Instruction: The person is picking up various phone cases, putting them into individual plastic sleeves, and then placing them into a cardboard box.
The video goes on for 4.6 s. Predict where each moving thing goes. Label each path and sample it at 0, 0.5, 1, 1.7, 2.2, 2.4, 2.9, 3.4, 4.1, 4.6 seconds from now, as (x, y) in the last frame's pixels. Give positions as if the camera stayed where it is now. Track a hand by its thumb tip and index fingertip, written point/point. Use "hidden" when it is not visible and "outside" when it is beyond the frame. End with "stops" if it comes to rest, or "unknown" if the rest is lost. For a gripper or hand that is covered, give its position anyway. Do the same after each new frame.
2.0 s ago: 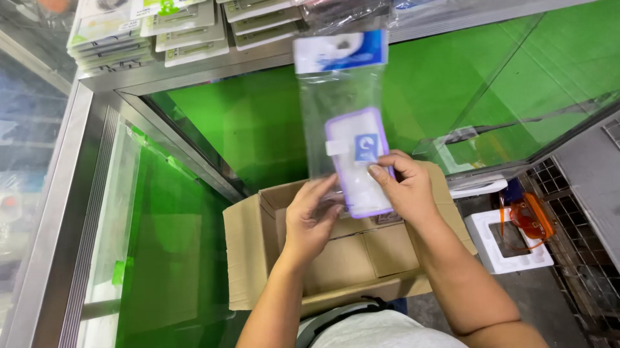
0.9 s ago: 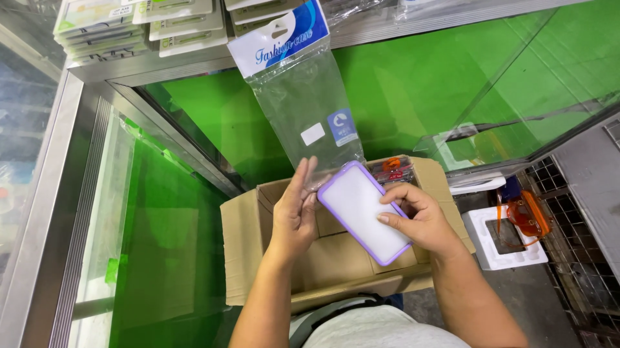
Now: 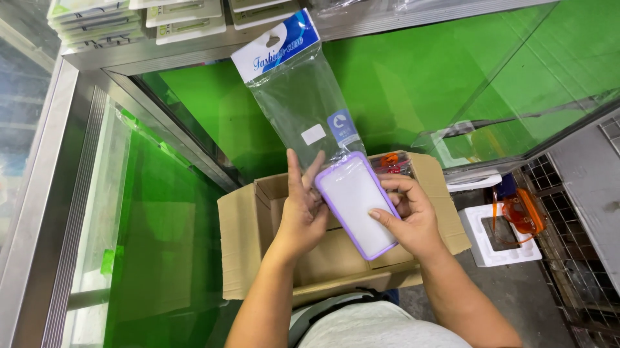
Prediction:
purple-rimmed phone case: (358, 205) (363, 202) (360, 204) (354, 190) (345, 180) (338, 183) (353, 217) (347, 219) (367, 232) (334, 170)
clear sleeve with blue header: (300, 102) (327, 117) (337, 117) (331, 139) (340, 180) (339, 192) (352, 215) (346, 214) (369, 234) (345, 165)
left hand: (327, 207)/(287, 153) (351, 219)/(306, 157) (349, 224)/(306, 156) (346, 229)/(316, 159) (352, 240)/(332, 171) (333, 232)/(324, 175) (338, 205)/(335, 204) (330, 199)/(335, 208) (348, 226)/(347, 200) (313, 194)/(300, 177)
right hand: (373, 213)/(383, 187) (379, 213)/(392, 175) (376, 242)/(383, 189) (372, 248)/(373, 201) (369, 225)/(379, 194) (363, 241)/(365, 199) (380, 198)/(378, 197) (353, 222)/(356, 195) (368, 218)/(369, 198) (365, 206)/(388, 183)

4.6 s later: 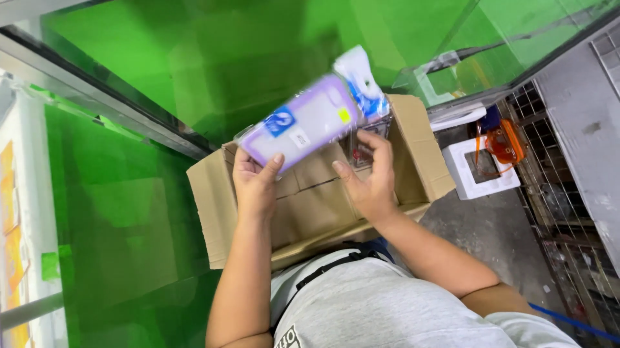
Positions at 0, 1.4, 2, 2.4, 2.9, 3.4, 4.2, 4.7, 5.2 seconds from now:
purple-rimmed phone case: (300, 126) (364, 161) (365, 160) (362, 146) stops
clear sleeve with blue header: (312, 118) (364, 158) (365, 157) (361, 141) stops
black phone case: hidden hidden hidden outside outside outside (323, 163) (321, 163) (256, 174)
printed clear sleeve with pink tab: hidden hidden hidden outside outside outside (288, 174) (296, 197) (253, 220)
plain white foam insert: hidden hidden hidden hidden hidden hidden (300, 173) (311, 185) (309, 182)
left hand: (279, 156)/(263, 137) (352, 178)/(343, 170) (356, 184)/(335, 165) (338, 104)/(339, 82) outside outside (290, 179)/(298, 174) (291, 182)/(278, 183) (254, 181)/(244, 167)
right hand: (337, 164)/(361, 134) (390, 144)/(385, 139) (387, 139)/(385, 132) (367, 24)/(377, 6) outside (348, 50)/(348, 10) (345, 169)/(343, 159) (341, 171)/(342, 160) (307, 182)/(323, 171)

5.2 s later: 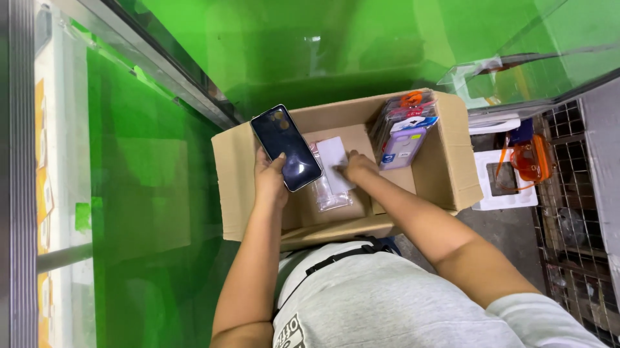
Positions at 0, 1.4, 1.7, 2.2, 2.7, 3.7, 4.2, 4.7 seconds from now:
black phone case: (287, 148) (311, 140) (330, 145) (335, 138) (366, 141) (381, 126) (379, 133) (375, 115)
printed clear sleeve with pink tab: (331, 181) (331, 181) (331, 181) (331, 181) (331, 181) (317, 189) (318, 183) (399, 156)
plain white foam insert: (335, 164) (314, 136) (333, 145) (337, 138) (368, 141) (380, 126) (379, 133) (375, 115)
left hand: (284, 155)/(275, 139) (295, 139)/(305, 130) (319, 145)/(326, 133) (334, 156)/(319, 123) (353, 176)/(339, 136) (305, 154)/(274, 159) (306, 169)/(293, 147) (352, 142)/(347, 86)
right hand: (333, 164)/(351, 155) (339, 156)/(345, 148) (353, 139)/(359, 124) (362, 142)/(364, 116) (379, 146)/(377, 136) (388, 148)/(388, 134) (389, 153)/(392, 136) (384, 153)/(389, 126)

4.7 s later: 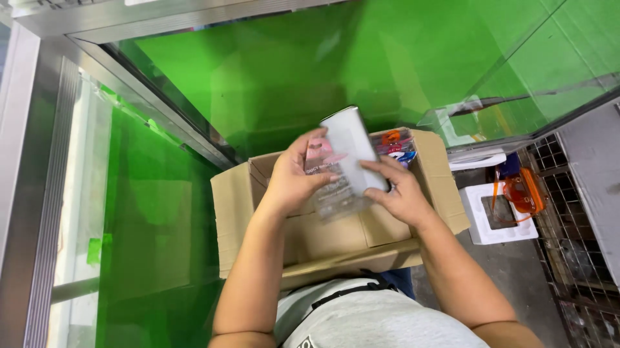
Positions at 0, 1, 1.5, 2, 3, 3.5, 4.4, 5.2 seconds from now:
black phone case: (355, 155) (357, 134) (346, 142) (364, 177) (363, 209) (363, 191) (353, 185) (338, 175)
printed clear sleeve with pink tab: (334, 181) (379, 107) (357, 120) (285, 97) (317, 87) (296, 84) (284, 99) (288, 122)
plain white foam insert: (355, 155) (357, 134) (346, 142) (364, 177) (363, 209) (363, 191) (353, 185) (338, 175)
left hand: (334, 179)/(326, 131) (344, 184)/(338, 171) (350, 191)/(352, 181) (319, 182)/(310, 153) (317, 178)/(316, 170) (312, 183)/(296, 145) (326, 192)/(294, 141) (328, 203)/(294, 139)
right hand: (367, 187)/(368, 163) (388, 147)/(374, 145) (380, 152)/(369, 149) (393, 189)/(391, 177) (385, 217)/(380, 210) (385, 204)/(382, 194) (368, 201)/(372, 188) (372, 229)/(376, 172)

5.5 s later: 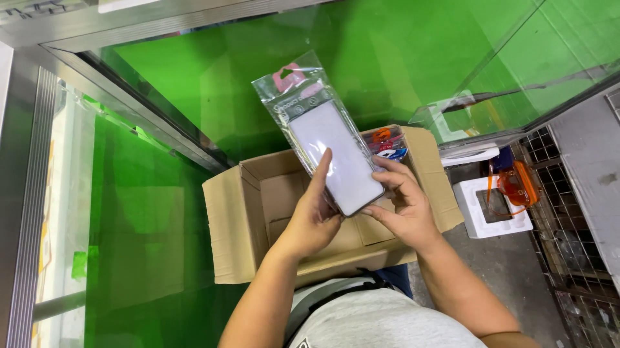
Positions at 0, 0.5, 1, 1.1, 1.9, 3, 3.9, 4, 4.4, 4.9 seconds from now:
black phone case: (336, 158) (326, 155) (329, 145) (334, 144) (374, 146) (378, 189) (377, 180) (380, 177) stops
printed clear sleeve with pink tab: (315, 130) (320, 153) (327, 141) (331, 138) (390, 135) (379, 183) (377, 175) (381, 171) stops
plain white foam insert: (336, 158) (326, 154) (329, 145) (334, 144) hidden hidden hidden hidden hidden hidden
left hand: (341, 219)/(327, 151) (344, 242)/(347, 178) (322, 187)/(330, 183) (320, 186)/(331, 180) (356, 194)/(346, 174) (363, 203)/(360, 195) (361, 191)/(354, 180) (361, 181)/(358, 171) (402, 27)/(413, 15) outside
right hand: (365, 213)/(374, 176) (374, 191)/(370, 177) (360, 209)/(362, 183) (366, 197)/(367, 185) (359, 187)/(361, 169) (398, 181)/(399, 176) (396, 172)/(391, 148) (397, 162)/(391, 134) outside outside

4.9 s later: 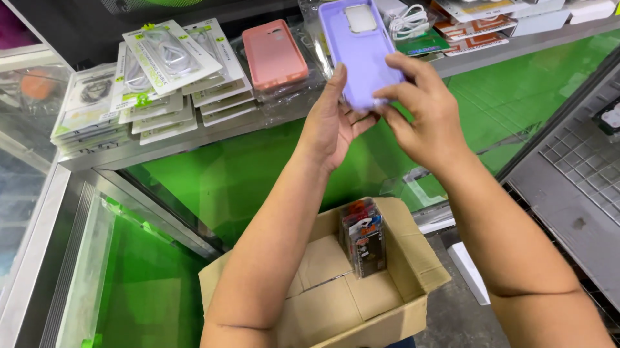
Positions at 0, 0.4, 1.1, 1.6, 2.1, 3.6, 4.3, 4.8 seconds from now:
lavender phone case with cartoon back: (361, 53) (370, 138) (350, 268) (331, 266) (288, 275) (307, 267) (338, 284) (351, 255)
clear sleeve with yellow tab: (344, 46) (352, 104) (313, 279) (299, 273) (299, 273) (299, 273) (299, 273) (319, 285)
white foam insert with barcode: (359, 43) (374, 111) (344, 259) (329, 253) (334, 254) (311, 269) (341, 285) (355, 256)
left hand: (333, 70)/(362, 75) (368, 163)/(360, 142) (306, 295)/(313, 294) (329, 276)/(315, 257) (297, 272)/(307, 264) (302, 278)/(295, 262) (331, 283)/(327, 274) (318, 284)/(304, 294)
right hand: (381, 108)/(381, 92) (387, 189)/(410, 149) (360, 262)/(360, 260) (354, 256)/(348, 258) (351, 264)/(350, 251) (336, 290)/(332, 269) (350, 264)/(348, 260) (363, 272)/(361, 260)

